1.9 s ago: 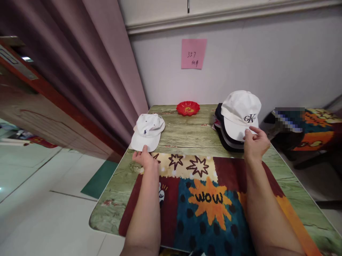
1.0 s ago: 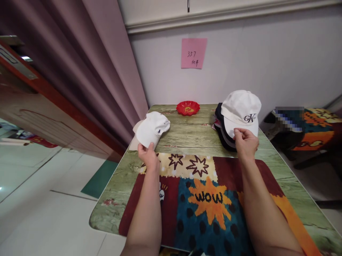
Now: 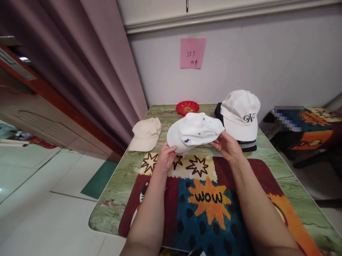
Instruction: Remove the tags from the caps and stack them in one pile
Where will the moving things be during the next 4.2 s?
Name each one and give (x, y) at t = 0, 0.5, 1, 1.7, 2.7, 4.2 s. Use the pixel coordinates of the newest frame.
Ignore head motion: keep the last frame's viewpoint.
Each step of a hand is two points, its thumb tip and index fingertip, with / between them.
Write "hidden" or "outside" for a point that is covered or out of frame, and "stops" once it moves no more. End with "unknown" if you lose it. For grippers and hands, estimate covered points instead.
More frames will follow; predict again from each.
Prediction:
white cap with small navy logo: (194, 132) (197, 139) (188, 139) stops
left hand: (178, 147)/(176, 137) (180, 146)/(174, 141) (175, 140)/(172, 135) (187, 153)/(186, 153) (191, 150)/(188, 143) (185, 145)/(182, 141)
right hand: (220, 130)/(216, 130) (218, 131)/(217, 127) (200, 149)/(201, 142) (200, 149)/(199, 149) (193, 145)/(195, 147) (194, 141)/(192, 143)

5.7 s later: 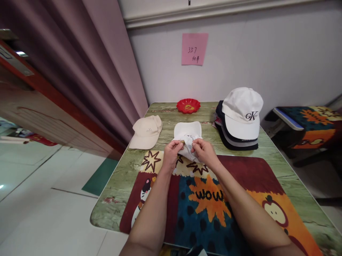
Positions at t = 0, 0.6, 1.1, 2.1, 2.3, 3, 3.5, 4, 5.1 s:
left hand: (184, 143)/(182, 146) (182, 142)/(182, 144) (185, 144)/(182, 145) (184, 144)/(182, 144) (184, 144)/(182, 143) (184, 144)/(183, 145) (189, 148)/(188, 145) (188, 147)/(190, 147) (191, 150)/(190, 147)

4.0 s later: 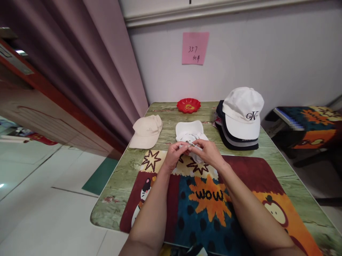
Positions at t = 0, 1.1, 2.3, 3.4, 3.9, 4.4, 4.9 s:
left hand: (189, 146)/(190, 147) (192, 150)/(190, 147) (186, 147)/(184, 149) (187, 149)/(184, 150) (182, 145)/(181, 149) (172, 140)/(172, 148) (166, 144)/(168, 138)
right hand: (189, 148)/(192, 147) (193, 148)/(193, 150) (188, 148)/(189, 151) (189, 149)/(188, 151) (189, 150)/(191, 152) (195, 155)/(199, 150) (203, 149)/(197, 147)

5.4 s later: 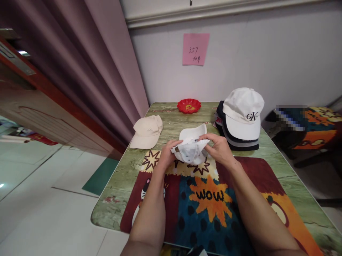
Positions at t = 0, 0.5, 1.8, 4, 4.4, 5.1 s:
white cap with small navy logo: (191, 145) (198, 146) (176, 138) (241, 113) stops
left hand: (180, 151)/(183, 141) (173, 145)/(174, 138) (158, 136)/(164, 130) (164, 139)/(166, 141) (144, 143)/(130, 149) (152, 144)/(147, 144)
right hand: (202, 143)/(199, 143) (219, 135)/(214, 134) (191, 148)/(190, 148) (254, 132)/(264, 133) (254, 127)/(253, 124) (245, 126)/(242, 126)

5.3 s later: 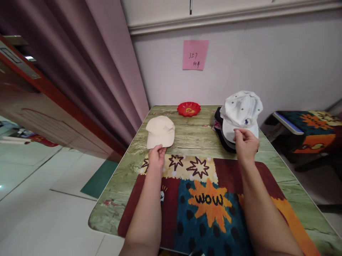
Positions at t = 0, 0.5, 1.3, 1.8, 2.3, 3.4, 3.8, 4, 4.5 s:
beige cap: (160, 132) (185, 130) (197, 144) (197, 133) (194, 154) (198, 149) (196, 146) (193, 141) (196, 141)
left hand: (162, 145)/(158, 144) (180, 149)/(175, 138) (180, 148)/(181, 142) (179, 146)/(176, 139) (177, 147)/(178, 143) (190, 154)/(189, 142) (192, 158)/(190, 155) (181, 153)/(183, 147) (190, 151)/(190, 146)
right hand: (237, 131)/(234, 130) (211, 134)/(207, 138) (215, 135)/(214, 133) (216, 136)/(217, 131) (211, 145)/(208, 145) (205, 141)/(207, 144) (208, 139)/(206, 137) (207, 137)/(205, 136) (212, 134)/(211, 132)

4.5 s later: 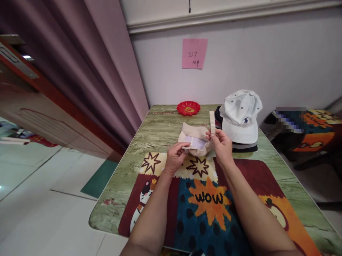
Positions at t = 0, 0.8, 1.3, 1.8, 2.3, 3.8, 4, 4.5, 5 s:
beige cap: (195, 140) (195, 141) (195, 138) (189, 134) (191, 135) stops
left hand: (189, 150)/(190, 145) (183, 145)/(184, 143) (187, 146)/(183, 142) (183, 145)/(180, 142) (187, 148)/(186, 143) (188, 148)/(189, 145) (186, 146)/(183, 143) stops
right hand: (211, 133)/(210, 131) (205, 140)/(199, 138) (192, 153)/(195, 154) (194, 150)/(196, 151) (192, 145)/(192, 147) (191, 148)/(191, 150) (192, 148)/(191, 150) (193, 146)/(192, 147) (193, 146)/(191, 147)

